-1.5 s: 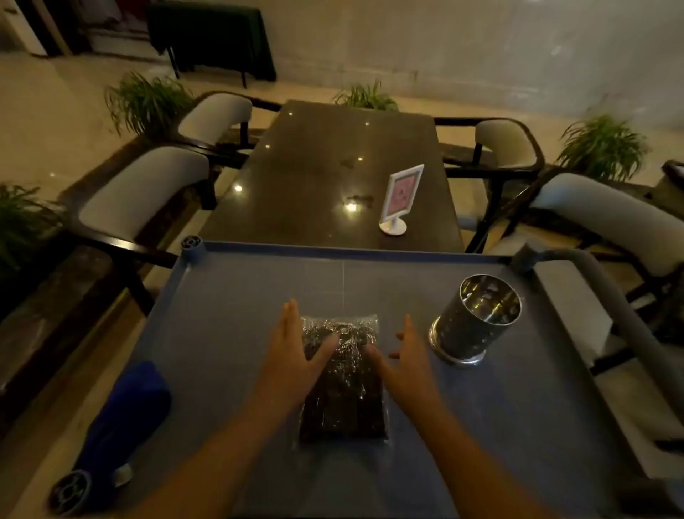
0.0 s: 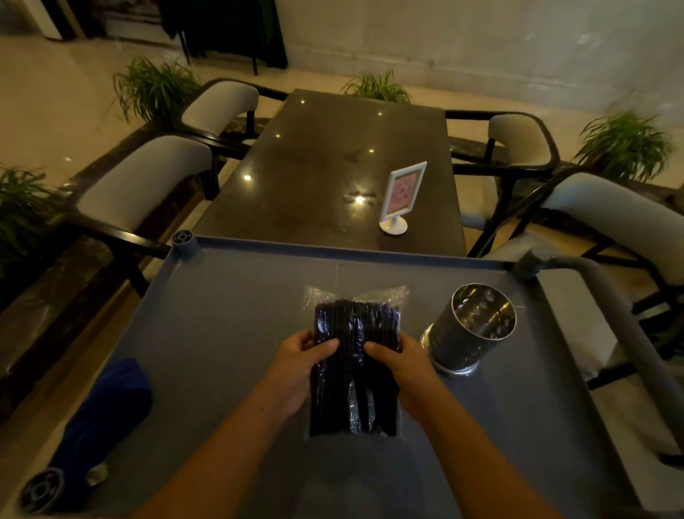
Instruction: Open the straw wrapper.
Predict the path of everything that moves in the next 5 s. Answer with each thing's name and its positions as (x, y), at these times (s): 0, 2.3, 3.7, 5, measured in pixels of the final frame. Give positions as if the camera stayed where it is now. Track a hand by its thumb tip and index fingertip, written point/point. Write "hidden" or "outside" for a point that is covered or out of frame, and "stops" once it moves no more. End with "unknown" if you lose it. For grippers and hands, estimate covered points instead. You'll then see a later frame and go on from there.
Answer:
clear plastic wrapper: (356, 362) (372, 273) (405, 287) (417, 290)
large bundle of black straws: (356, 369) (359, 312) (400, 307) (413, 325)
left hand: (338, 344)/(337, 334) (352, 272)/(365, 266) (401, 284)/(395, 268) (404, 327)/(398, 299)
right hand: (365, 348)/(368, 335) (321, 221)/(336, 217) (392, 148)/(398, 150) (368, 152)/(383, 155)

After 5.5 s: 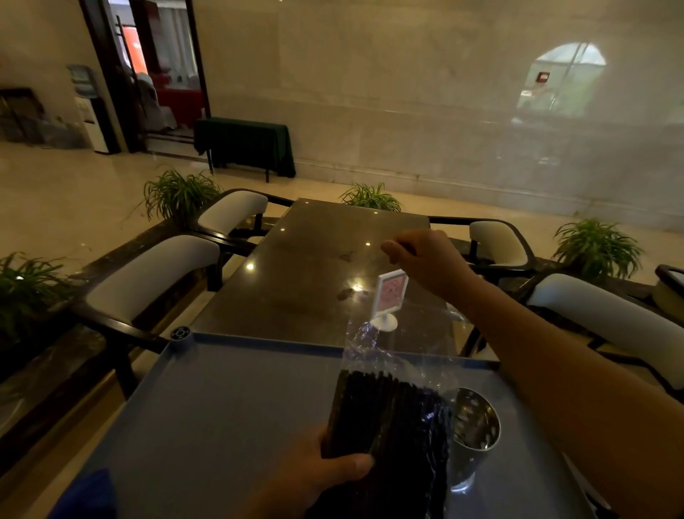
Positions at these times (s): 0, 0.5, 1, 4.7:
clear plastic wrapper: (393, 412) (374, 396) (400, 410) (481, 392)
large bundle of black straws: (389, 452) (369, 435) (398, 436) (484, 393)
left hand: (378, 463)/(371, 419) (364, 443)/(363, 413) (397, 428)/(388, 412) (474, 409)/(472, 374)
right hand: (384, 245)/(390, 261) (448, 350)/(445, 342) (420, 472)/(417, 415) (475, 409)/(478, 375)

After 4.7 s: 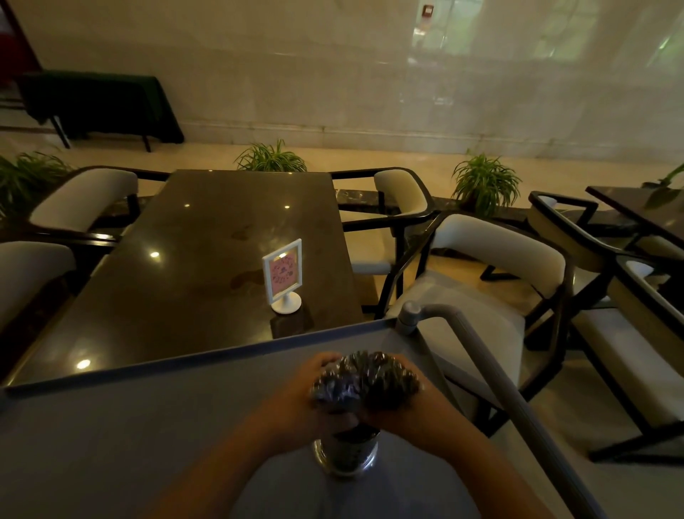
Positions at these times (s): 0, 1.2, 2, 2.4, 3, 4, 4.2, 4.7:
clear plastic wrapper: (363, 387) (355, 395) (356, 395) (354, 395) (357, 379) (365, 352) (369, 337) (359, 318)
left hand: (357, 409)/(355, 365) (344, 392)/(348, 359) (317, 353)/(335, 348) (315, 344)/(333, 342) (312, 303)/(329, 306) (322, 361)/(325, 359) (320, 340)/(321, 345) (304, 299)/(305, 301)
right hand: (355, 412)/(358, 370) (372, 397)/(371, 380) (401, 363)/(388, 356) (406, 351)/(390, 349) (420, 311)/(399, 311) (388, 376)/(390, 375) (396, 359)/(403, 361) (413, 324)/(419, 327)

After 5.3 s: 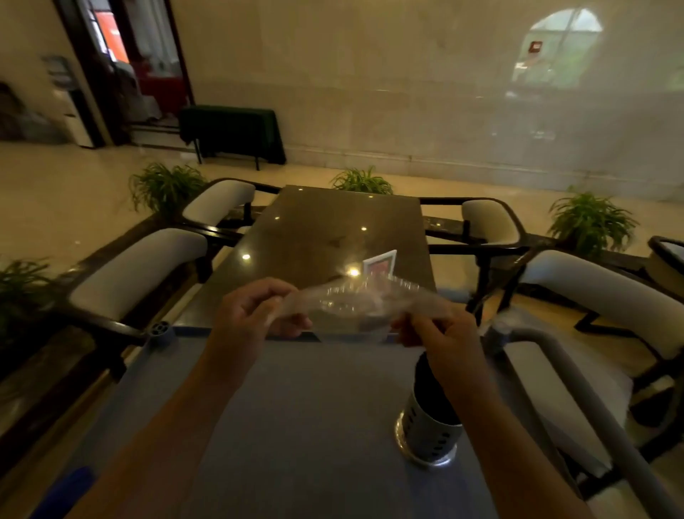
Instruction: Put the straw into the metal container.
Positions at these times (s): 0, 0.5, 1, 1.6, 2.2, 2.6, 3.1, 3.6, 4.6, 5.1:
clear plastic wrapper: (358, 302) (306, 398) (304, 448) (310, 448) (315, 452) (336, 439) stops
large bundle of black straws: (433, 387) (433, 387) (433, 387) (433, 387) (433, 387) (433, 387) (446, 384) (456, 381) (472, 379) (472, 379)
handful of black straws: hidden hidden hidden hidden hidden hidden hidden hidden (429, 360) (429, 334)
left hand: (287, 295)/(304, 302) (270, 408)/(280, 385) (274, 463)/(285, 431) (315, 507)/(313, 438) (322, 452)/(324, 428) (421, 403)/(408, 363) (434, 396)/(427, 362) (435, 392)/(436, 364) (450, 366)/(447, 354) (442, 323)/(447, 316)
right hand: (412, 312)/(399, 316) (350, 399)/(343, 381) (346, 454)/(337, 423) (318, 510)/(327, 435) (346, 484)/(340, 455) (456, 450)/(459, 454) (426, 425)/(448, 363) stops

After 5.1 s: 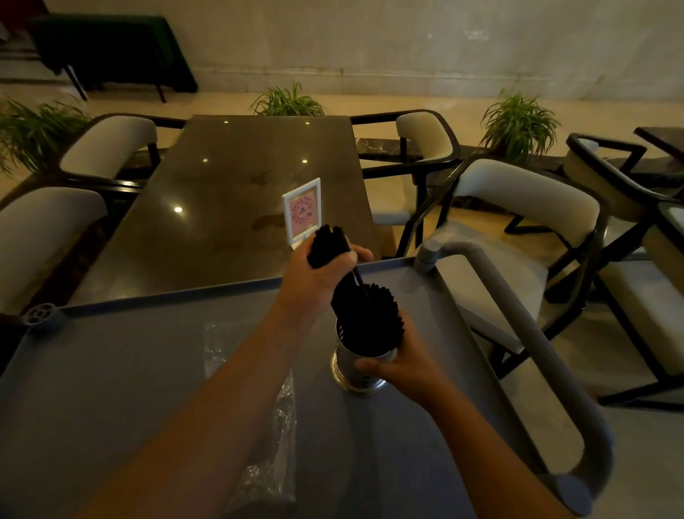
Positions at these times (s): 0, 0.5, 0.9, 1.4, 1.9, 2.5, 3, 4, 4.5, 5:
handful of black straws: (340, 270) (323, 277) (356, 329) (360, 357) (396, 351) (437, 304) (398, 323) hidden hidden hidden
left hand: (353, 255)/(358, 246) (301, 237)/(294, 233) (318, 293)/(314, 287) (316, 329)/(322, 329) (302, 327)/(329, 332) (328, 294)/(320, 290) (360, 342)/(349, 311) (359, 354)/(355, 310) (362, 341)/(347, 309) (362, 337)/(360, 317)
right hand: (355, 364)/(372, 299) (383, 352)/(430, 298) (371, 347)/(358, 323) (403, 329)/(394, 320) (437, 317)/(429, 310) (438, 275)/(436, 274) (379, 315)/(386, 301) (352, 377)/(386, 323) (358, 372)/(385, 317) (353, 369)/(380, 317)

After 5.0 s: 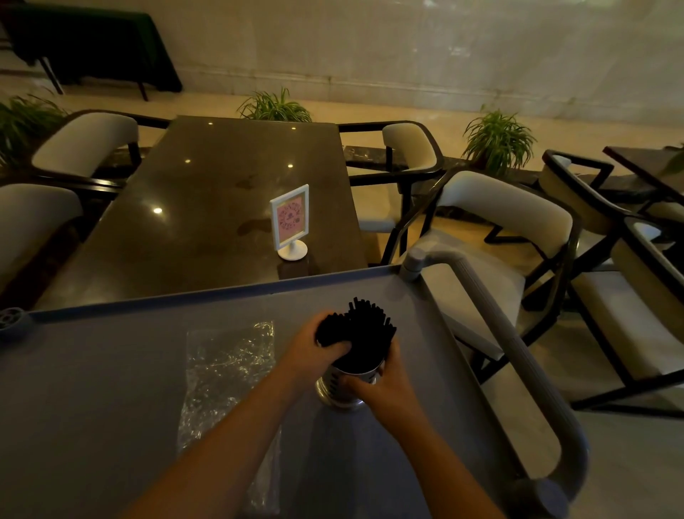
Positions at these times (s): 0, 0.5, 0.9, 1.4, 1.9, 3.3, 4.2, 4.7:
handful of black straws: (335, 335) (336, 331) (331, 307) (299, 292) (329, 322) (409, 316) (371, 328) hidden
left hand: (349, 344)/(347, 324) (355, 332)/(348, 320) (353, 296)/(351, 282) (280, 246)/(282, 243) (293, 282)/(301, 283) (333, 344)/(316, 318) stops
right hand: (340, 376)/(368, 324) (339, 380)/(366, 325) (338, 381)/(365, 324) (345, 379)/(397, 323) (375, 324)/(340, 313) (400, 293)/(399, 292) (350, 323)/(363, 303) (375, 315)/(395, 284)

